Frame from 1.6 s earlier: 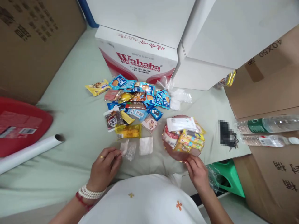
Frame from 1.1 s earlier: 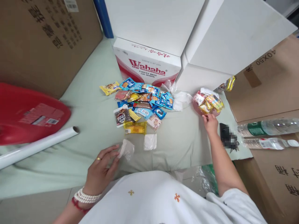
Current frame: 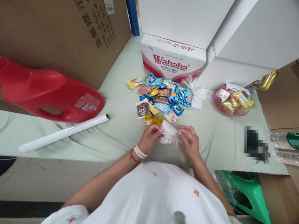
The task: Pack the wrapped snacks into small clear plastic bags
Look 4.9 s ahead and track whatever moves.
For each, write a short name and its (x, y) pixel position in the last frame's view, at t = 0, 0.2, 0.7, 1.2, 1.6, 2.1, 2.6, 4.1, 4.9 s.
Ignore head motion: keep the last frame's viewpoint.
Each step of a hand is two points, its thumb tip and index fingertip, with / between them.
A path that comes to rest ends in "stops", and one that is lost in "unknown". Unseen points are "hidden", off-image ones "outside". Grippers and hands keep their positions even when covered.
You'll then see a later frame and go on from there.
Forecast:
clear plastic bag: (170, 134) (173, 138) (181, 135) (170, 141) (173, 138) (187, 127) (176, 132) (185, 138) (196, 143)
left hand: (164, 131)/(160, 132) (165, 131)/(158, 132) (170, 133)/(168, 135) (164, 124)/(163, 129) (167, 129)/(169, 126) (173, 123)/(172, 126) (167, 122)/(165, 125) (179, 128)/(177, 124) (181, 148)/(185, 141)
right hand: (180, 133)/(178, 132) (186, 129)/(184, 130) (207, 123)/(209, 125) (179, 133)/(179, 134) (179, 135)/(179, 137) (199, 136)/(191, 138) (188, 127)/(188, 128) (194, 133)/(192, 133) (218, 125)/(218, 123)

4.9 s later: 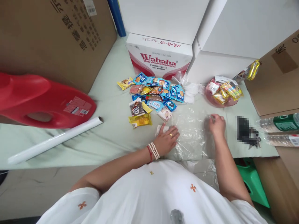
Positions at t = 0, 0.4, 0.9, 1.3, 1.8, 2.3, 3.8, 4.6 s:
clear plastic bag: (192, 136) (195, 144) (179, 140) (181, 138) (181, 141) (182, 138) (183, 136) (184, 129)
dark blue snack packet: (171, 106) (171, 106) (169, 101) (179, 102) (177, 135) stops
dark blue snack packet: (136, 98) (136, 98) (136, 98) (136, 98) (136, 98) (134, 97) (182, 131) (183, 131)
folded whitish plastic bag: (160, 130) (158, 133) (155, 115) stops
left hand: (177, 142)/(181, 136) (177, 151)/(183, 145) (163, 141)/(169, 135) (167, 140)/(171, 132) (168, 139)/(169, 128) (168, 139)/(169, 127) (166, 137)/(168, 126) (163, 134)/(164, 136)
right hand: (211, 116)/(210, 115) (160, 132)/(153, 125) (162, 102)/(161, 100) (177, 105)/(177, 100) (175, 136)/(171, 132) (139, 99)/(138, 97) (185, 134)/(180, 126) (199, 147)/(195, 146)

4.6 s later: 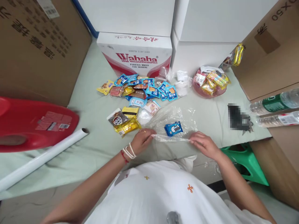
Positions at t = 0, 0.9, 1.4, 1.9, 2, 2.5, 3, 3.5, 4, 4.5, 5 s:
clear plastic bag: (175, 126) (174, 124) (177, 125) (176, 128) (175, 128) (175, 129) (178, 130) (177, 126) (191, 121) (204, 85) (207, 88)
dark blue snack packet: (172, 131) (175, 129) (177, 129) (175, 130) (174, 129) (173, 130) (176, 129) (177, 126) (190, 122) (204, 85) (207, 88)
dark blue snack packet: (174, 128) (175, 127) (177, 127) (175, 128) (174, 128) (173, 129) (175, 128) (177, 125) (191, 121) (204, 85) (206, 87)
left hand: (154, 135)/(156, 136) (167, 130)/(173, 127) (171, 129)/(176, 126) (166, 131)/(171, 131) (159, 125)/(165, 123) (161, 132)/(161, 133) (174, 127)/(175, 127) (176, 127)/(172, 123) (167, 141)/(171, 127) (128, 146)/(127, 140) (126, 146)/(130, 144)
right hand: (192, 142)/(188, 142) (177, 113)/(176, 112) (176, 116)/(176, 109) (181, 134)/(171, 131) (179, 135)/(170, 132) (180, 134)/(172, 134) (182, 131)/(177, 127) (180, 127)/(178, 127) (196, 119)/(198, 115) (209, 85)/(211, 82) (184, 84)/(185, 84)

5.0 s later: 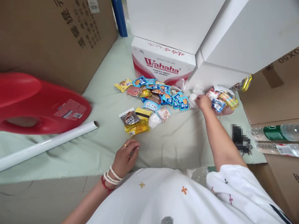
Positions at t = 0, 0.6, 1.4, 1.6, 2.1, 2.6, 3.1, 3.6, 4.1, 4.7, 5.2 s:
clear plastic bag: (194, 101) (177, 137) (172, 136) (166, 140) (163, 140) (163, 136) (161, 140) (154, 133) (161, 140) (158, 140) (171, 140)
left hand: (137, 148)/(140, 147) (179, 137)/(176, 135) (162, 134)/(161, 135) (159, 132)/(159, 131) (156, 131)/(155, 128) (156, 132)/(154, 130) (147, 120)/(143, 126) (145, 123)/(151, 127) (141, 116)/(149, 122) (155, 128)/(154, 131) (154, 126)/(151, 130)
right hand: (196, 98)/(197, 98) (180, 139)/(179, 139) (183, 139)/(181, 139) (175, 148)/(174, 146) (168, 135)/(170, 137) (173, 136)/(175, 135) (171, 151)/(174, 157) (149, 134)/(152, 133) (173, 142)/(172, 132) (162, 141)/(164, 132) (194, 127)/(197, 126)

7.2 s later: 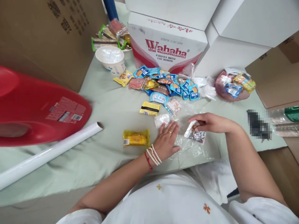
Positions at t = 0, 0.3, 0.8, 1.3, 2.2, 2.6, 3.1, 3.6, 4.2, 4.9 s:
clear plastic bag: (192, 138) (190, 140) (187, 141) (188, 140) (189, 140) (190, 137) (192, 136) (195, 135) (196, 129) (189, 127)
dark brown and white snack packet: (195, 132) (188, 127) (188, 127) (188, 127) hidden hidden hidden hidden hidden hidden
brown snack packet with red ends: (160, 90) (160, 90) (171, 95) (188, 132) (198, 129) (189, 132) (198, 132) stops
left hand: (181, 147)/(180, 126) (178, 138)/(178, 125) (177, 137)/(175, 125) (176, 136)/(177, 126) (175, 136)/(175, 124) (173, 136)/(175, 123) (167, 153)/(169, 154) (169, 137)/(169, 138) (172, 126)/(171, 127) (171, 121)/(168, 119)
right hand: (194, 130)/(186, 122) (184, 107)/(179, 104) (180, 93)/(175, 93) (191, 139)/(187, 125) (196, 136)/(194, 121) (188, 138)/(187, 121) (213, 136)/(212, 131) (213, 149)/(209, 150) (212, 155)/(212, 158) (189, 116)/(190, 105)

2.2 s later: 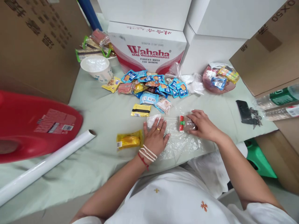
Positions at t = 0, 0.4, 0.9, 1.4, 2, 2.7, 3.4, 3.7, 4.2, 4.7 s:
clear plastic bag: (182, 136) (182, 133) (185, 131) (186, 130) (187, 124) (182, 123) (183, 126) (185, 126) (192, 124) (182, 123)
brown snack packet with red ends: (189, 124) (181, 127) (188, 126) (188, 126) (188, 126) (188, 126) (185, 127) (186, 127) (190, 124) (185, 123)
left hand: (169, 133)/(167, 122) (166, 133)/(166, 121) (162, 151)/(164, 151) (161, 135)/(161, 136) (163, 124)/(163, 125) (164, 120)/(161, 118) (160, 118)/(162, 114) (171, 126)/(170, 127) (185, 126)/(188, 123) (180, 125)/(179, 122)
right hand: (189, 130)/(185, 117) (182, 134)/(178, 118) (206, 129)/(204, 124) (205, 141)/(202, 142) (205, 146)/(205, 150) (180, 112)/(180, 102) (187, 133)/(176, 131) (187, 132)/(176, 131) (202, 121)/(204, 115) (187, 129)/(181, 124)

